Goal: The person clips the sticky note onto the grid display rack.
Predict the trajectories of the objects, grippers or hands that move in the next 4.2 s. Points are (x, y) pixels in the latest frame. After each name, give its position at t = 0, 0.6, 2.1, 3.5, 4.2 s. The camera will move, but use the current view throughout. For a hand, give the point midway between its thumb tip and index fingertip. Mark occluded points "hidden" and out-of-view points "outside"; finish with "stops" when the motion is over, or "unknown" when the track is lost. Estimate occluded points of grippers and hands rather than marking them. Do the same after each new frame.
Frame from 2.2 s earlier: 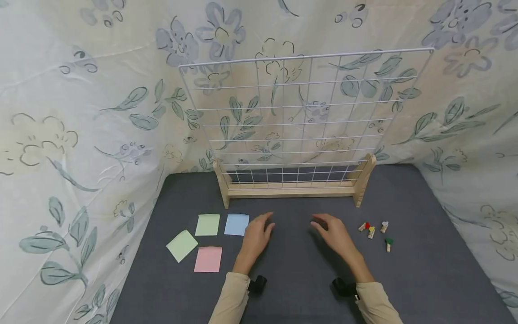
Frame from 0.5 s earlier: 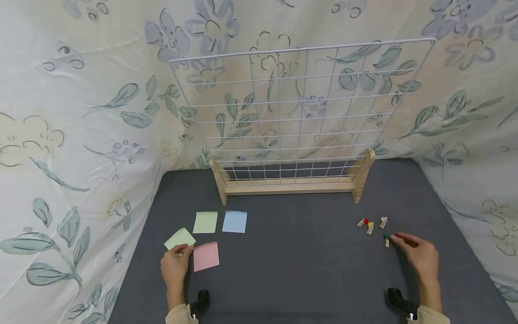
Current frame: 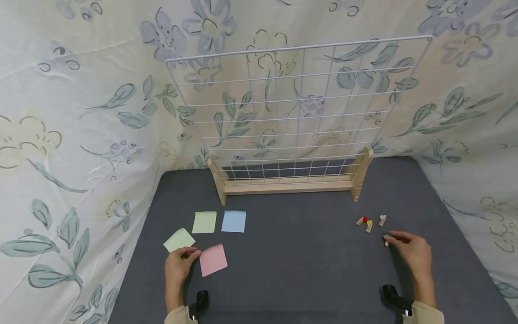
pink sticky note: (213, 260) (215, 260) (235, 227) (236, 180) (225, 149)
green heart clothespin: (386, 240) (386, 240) (319, 208) (276, 167) (256, 132)
left hand: (197, 252) (200, 256) (226, 219) (226, 171) (213, 135)
right hand: (393, 237) (392, 236) (320, 204) (277, 166) (256, 128)

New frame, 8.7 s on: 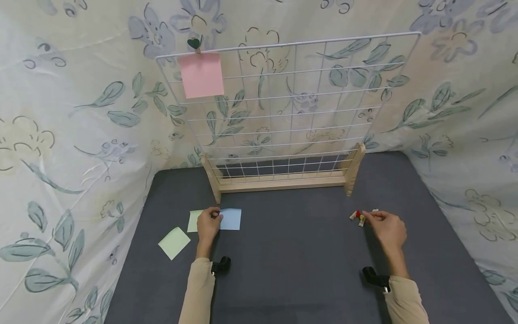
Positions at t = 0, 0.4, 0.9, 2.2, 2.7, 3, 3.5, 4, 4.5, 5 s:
blue sticky note: (231, 219) (235, 220) (236, 218) (254, 204) (258, 184) (260, 172) (257, 158) (259, 141) (263, 115) (258, 86)
yellow heart clothespin: (362, 221) (362, 218) (363, 211) (297, 187) (291, 168) (288, 155) (282, 141) (283, 125) (285, 89) (278, 44)
left hand: (222, 214) (224, 215) (226, 212) (245, 195) (248, 176) (249, 164) (245, 148) (245, 131) (245, 103) (238, 68)
right hand: (371, 215) (366, 220) (366, 211) (298, 186) (292, 166) (289, 154) (282, 138) (283, 121) (284, 84) (277, 36)

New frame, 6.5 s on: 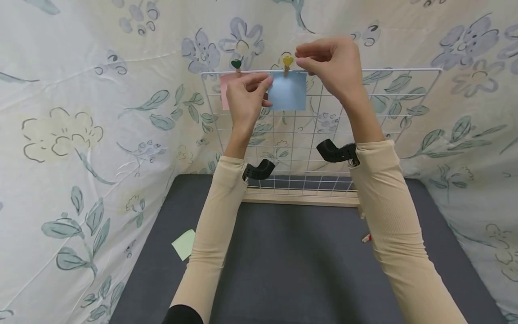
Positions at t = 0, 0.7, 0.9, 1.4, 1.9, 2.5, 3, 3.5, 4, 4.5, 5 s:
green sticky note: (185, 245) (185, 245) (185, 245) (185, 245) (185, 245) (185, 245) (192, 240) (194, 241) (199, 236) (223, 226) (246, 216)
white heart clothespin: (388, 236) (388, 236) (388, 236) (388, 236) (388, 236) (388, 236) (387, 235) (387, 233) (385, 224) (371, 213) (349, 209)
left hand: (273, 75) (269, 126) (265, 142) (255, 179) (252, 209) (209, 223) (176, 241) (178, 243) (186, 240) (208, 224) (233, 213)
right hand: (300, 54) (319, 124) (323, 138) (338, 174) (340, 208) (380, 219) (397, 237) (391, 236) (391, 225) (373, 211) (350, 207)

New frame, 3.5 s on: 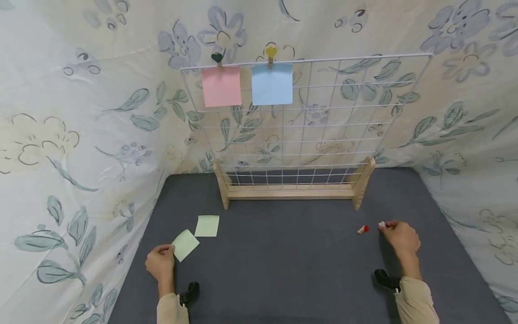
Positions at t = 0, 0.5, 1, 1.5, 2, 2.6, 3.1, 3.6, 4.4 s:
green sticky note: (185, 245) (189, 240) (213, 228) (236, 217) (267, 211) (285, 204) (299, 179) (309, 153) (328, 112)
white heart clothespin: (382, 226) (380, 216) (364, 206) (343, 203) (329, 200) (325, 195) (330, 169) (332, 145) (351, 103)
left hand: (170, 247) (178, 244) (201, 225) (225, 213) (257, 205) (277, 196) (289, 171) (298, 144) (314, 102)
right hand: (387, 228) (386, 216) (367, 204) (344, 201) (330, 196) (326, 191) (330, 167) (334, 141) (355, 99)

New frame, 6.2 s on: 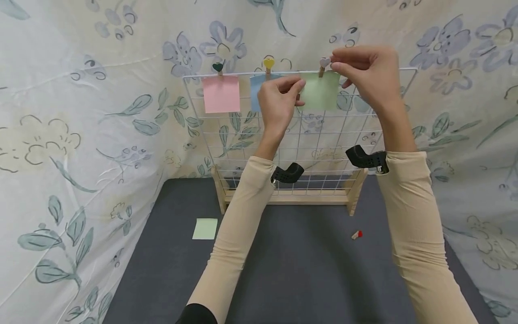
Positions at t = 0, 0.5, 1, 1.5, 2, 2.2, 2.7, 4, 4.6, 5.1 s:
green sticky note: (205, 229) (205, 229) (205, 229) (205, 229) (205, 229) (205, 229) (207, 227) (218, 225) (242, 219) (261, 207)
red heart clothespin: (357, 235) (357, 235) (357, 235) (357, 235) (357, 235) (357, 235) (353, 229) (365, 225) (363, 218) (361, 202)
left hand: (305, 78) (298, 112) (274, 162) (235, 198) (198, 216) (192, 220) (199, 222) (206, 223) (231, 216) (251, 202)
right hand: (335, 59) (344, 119) (346, 172) (361, 214) (371, 230) (368, 233) (359, 231) (369, 227) (366, 219) (363, 203)

